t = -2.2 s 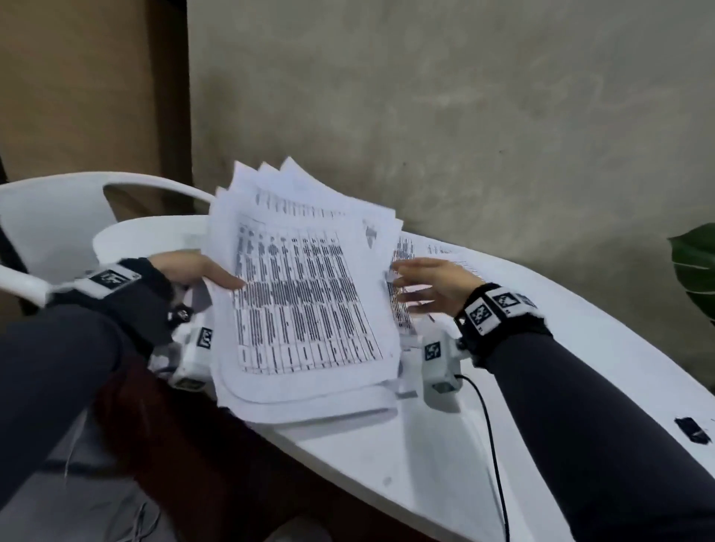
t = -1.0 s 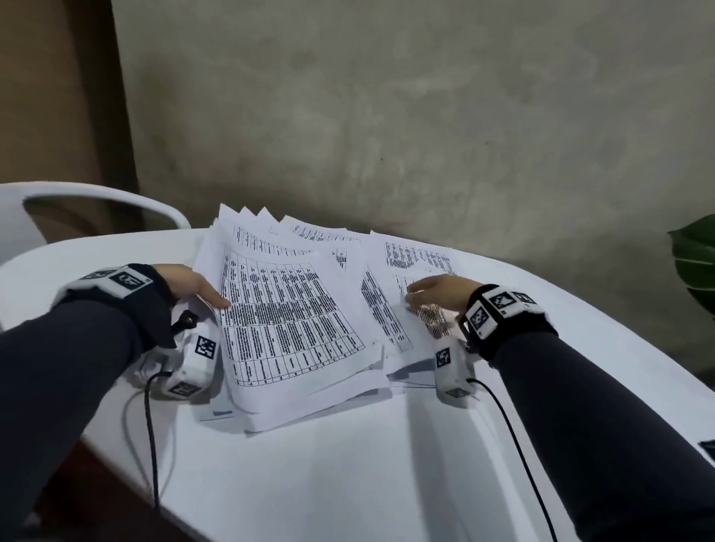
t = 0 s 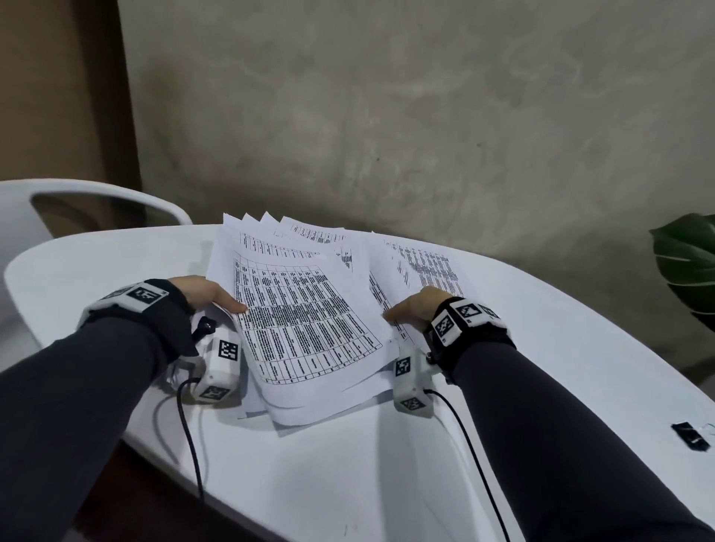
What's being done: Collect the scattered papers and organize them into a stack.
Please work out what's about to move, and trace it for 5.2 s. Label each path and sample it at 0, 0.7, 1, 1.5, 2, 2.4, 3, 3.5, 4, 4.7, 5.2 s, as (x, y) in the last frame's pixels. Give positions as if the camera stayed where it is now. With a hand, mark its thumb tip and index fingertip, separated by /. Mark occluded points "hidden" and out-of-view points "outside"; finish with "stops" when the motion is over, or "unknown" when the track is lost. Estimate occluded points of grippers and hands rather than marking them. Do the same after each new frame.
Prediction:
stack of printed papers: (307, 315) (313, 338) (316, 363) (285, 298) (246, 295) (252, 297) (249, 293) (249, 293) (251, 292) (252, 286) (260, 295)
small bunch of printed sheets: (408, 285) (483, 180) (370, 229) hidden hidden hidden hidden hidden hidden hidden hidden
small bunch of printed sheets: hidden hidden hidden (426, 278) (399, 272) (360, 274) (345, 270) (324, 266) (345, 197) hidden hidden
left hand: (243, 312)/(242, 313) (239, 344)/(240, 342) (245, 330)/(233, 345) (237, 302)/(222, 305) (196, 298)/(180, 296) (186, 303)/(176, 298) (198, 300)/(188, 295) (193, 300)/(190, 296) (201, 301)/(188, 300) (205, 291)/(200, 292) (195, 308)/(192, 289)
right hand: (391, 318)/(408, 323) (512, 224)/(527, 199) (405, 260)/(422, 266) (392, 282)/(397, 293) (408, 275)/(421, 281) (372, 268)/(373, 258) (382, 290)/(397, 288) (355, 272)/(378, 273) (375, 225)/(381, 220) (295, 248)/(315, 269) (367, 332)/(390, 323)

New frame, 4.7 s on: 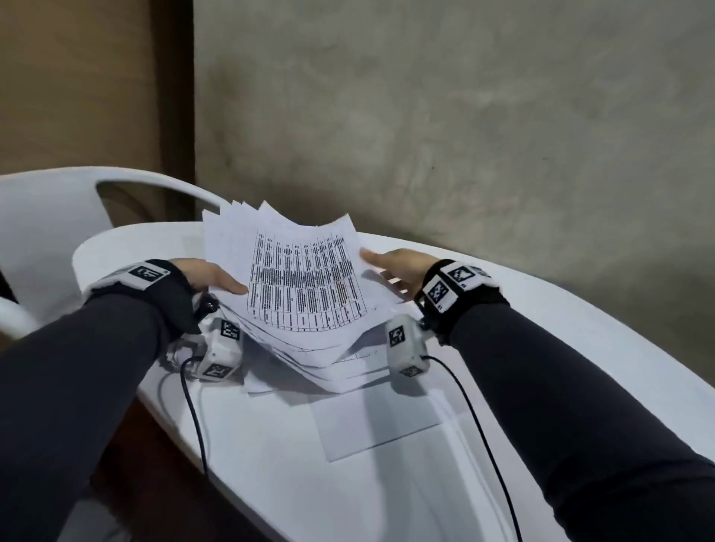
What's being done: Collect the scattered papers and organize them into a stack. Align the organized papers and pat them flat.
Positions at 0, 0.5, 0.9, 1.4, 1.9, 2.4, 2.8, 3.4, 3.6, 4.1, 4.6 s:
stack of printed papers: (302, 291) (308, 300) (328, 338) (341, 390) (344, 377) (334, 391) (369, 412) (367, 381) (396, 355) (600, 212) (615, 316)
single paper sheet: (380, 413) (388, 417) (483, 284) (385, 412) (380, 368) (388, 375) (418, 330) (370, 392) hidden hidden hidden
left hand: (257, 293)/(250, 291) (245, 309)/(241, 288) (264, 351)/(267, 330) (314, 339)/(303, 342) (303, 380)/(291, 361) (323, 329)/(294, 355) (280, 284)/(290, 316) (301, 376)/(285, 359) (324, 362)/(337, 323) (519, 221)/(420, 191) (603, 267)/(505, 232)
right hand: (350, 255)/(365, 278) (416, 351)/(441, 343) (489, 220)/(489, 226) (354, 323)/(346, 314) (297, 449)/(332, 435) (336, 421)/(339, 370) (475, 272)/(495, 199) (483, 372)/(462, 364) (497, 351)/(511, 341) (651, 300)/(652, 281) outside

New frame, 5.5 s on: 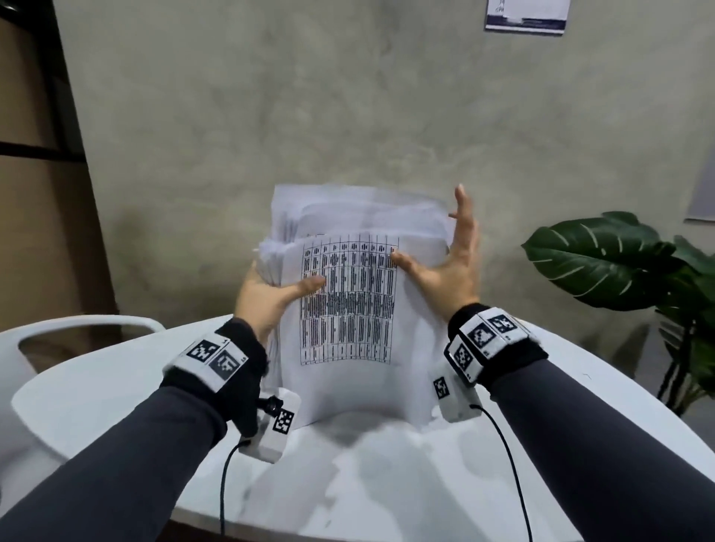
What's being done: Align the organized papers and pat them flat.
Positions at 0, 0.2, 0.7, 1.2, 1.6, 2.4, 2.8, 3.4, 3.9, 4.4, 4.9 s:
stack of printed papers: (357, 304) (355, 302) (341, 298) (334, 309) (341, 311) (329, 322) (329, 316) (321, 310) (295, 326) (294, 324) (304, 349)
left hand: (327, 276)/(302, 258) (316, 259)/(298, 253) (301, 284)/(291, 279) (295, 243)/(222, 190) (277, 216)/(272, 212) (292, 239)/(266, 236) (296, 280)/(267, 266) (285, 338)/(269, 327) (252, 310)/(253, 294) (242, 330)/(224, 311) (239, 342)/(207, 315)
right hand: (390, 253)/(460, 190) (414, 216)/(426, 195) (425, 203)/(434, 186) (378, 240)/(448, 182) (410, 225)/(407, 225) (388, 221)/(392, 217) (369, 281)/(381, 277) (357, 324)/(365, 311) (348, 282)/(360, 243) (353, 316)/(359, 310) (367, 311)/(377, 302)

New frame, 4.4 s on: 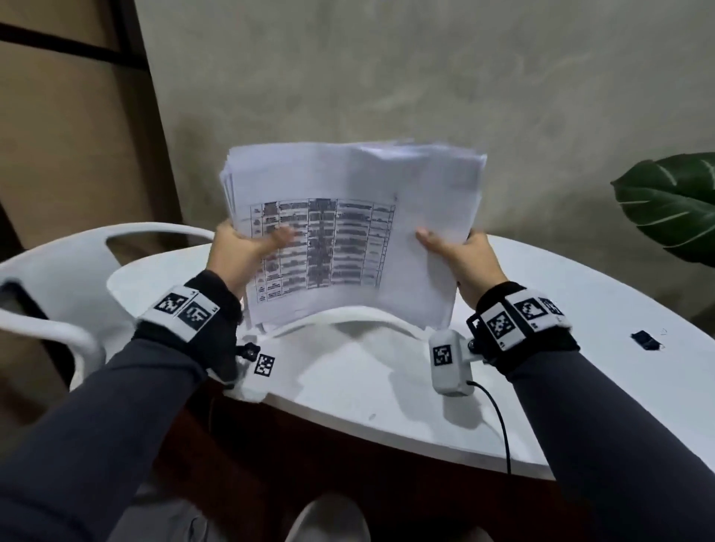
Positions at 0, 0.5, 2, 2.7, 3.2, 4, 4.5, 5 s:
stack of printed papers: (352, 235) (360, 261) (364, 225) (386, 239) (385, 241) (389, 219) (370, 221) (363, 275)
left hand: (301, 233)/(283, 216) (297, 247)/(268, 219) (339, 216)/(332, 173) (336, 237)/(297, 195) (330, 133)/(300, 132) (322, 169)/(263, 120) (303, 212)/(284, 188) (308, 291)/(296, 260)
right hand: (413, 233)/(420, 227) (431, 227)/(441, 220) (397, 187)/(414, 184) (431, 205)/(453, 190) (462, 116)/(476, 130) (434, 198)/(453, 184) (445, 198)/(483, 180) (437, 259)/(434, 244)

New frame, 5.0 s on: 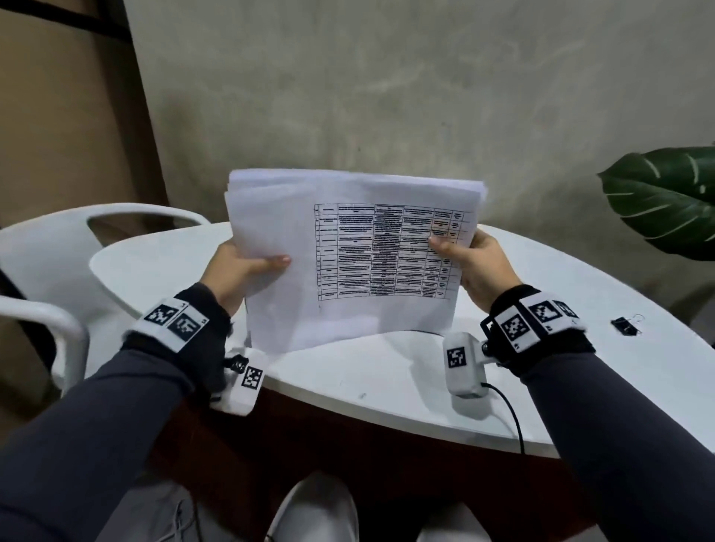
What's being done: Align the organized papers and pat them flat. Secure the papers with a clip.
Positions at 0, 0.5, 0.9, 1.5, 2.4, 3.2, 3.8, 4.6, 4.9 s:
stack of printed papers: (355, 257) (369, 209) (392, 179) (392, 225) (393, 223) (389, 228) (392, 230) (460, 221) (447, 223)
black binder clip: (624, 326) (624, 326) (624, 326) (624, 326) (624, 326) (624, 326) (624, 326) (575, 268) (562, 253)
left hand: (300, 272)/(288, 241) (356, 174)/(365, 143) (343, 177)/(324, 162) (345, 200)/(308, 172) (350, 192)/(335, 177) (350, 212)/(340, 199) (350, 241)/(345, 227) (425, 229)/(420, 217) (418, 226)/(412, 214)
right hand: (429, 242)/(426, 228) (420, 139)/(409, 125) (449, 144)/(448, 161) (448, 175)/(473, 161) (433, 210)/(442, 199) (427, 239)/(431, 234) (430, 253)/(422, 246) (611, 343)/(622, 334) (560, 249)/(564, 250)

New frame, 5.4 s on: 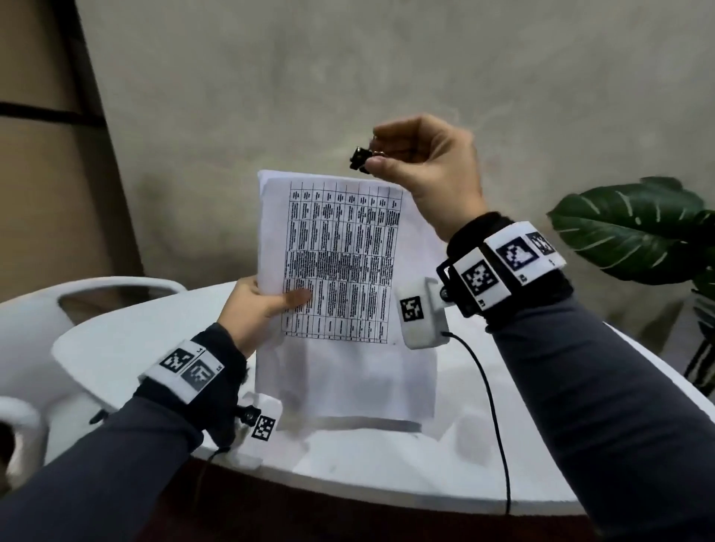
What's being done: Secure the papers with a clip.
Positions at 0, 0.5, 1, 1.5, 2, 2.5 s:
stack of printed papers: (349, 296) (341, 308) (344, 289) (354, 296) (371, 242) (369, 338)
black binder clip: (362, 160) (338, 180) (347, 171) (374, 186) (370, 148) (373, 289)
left hand: (317, 297)/(309, 286) (302, 303)/(298, 294) (303, 285)/(298, 276) (313, 288)/(308, 280) (333, 241)/(318, 242) (321, 344)/(327, 335)
right hand: (370, 170)/(382, 136) (355, 182)/(363, 161) (357, 161)/(368, 155) (362, 204)/(349, 153) (430, 238)/(434, 234) (421, 333)/(425, 332)

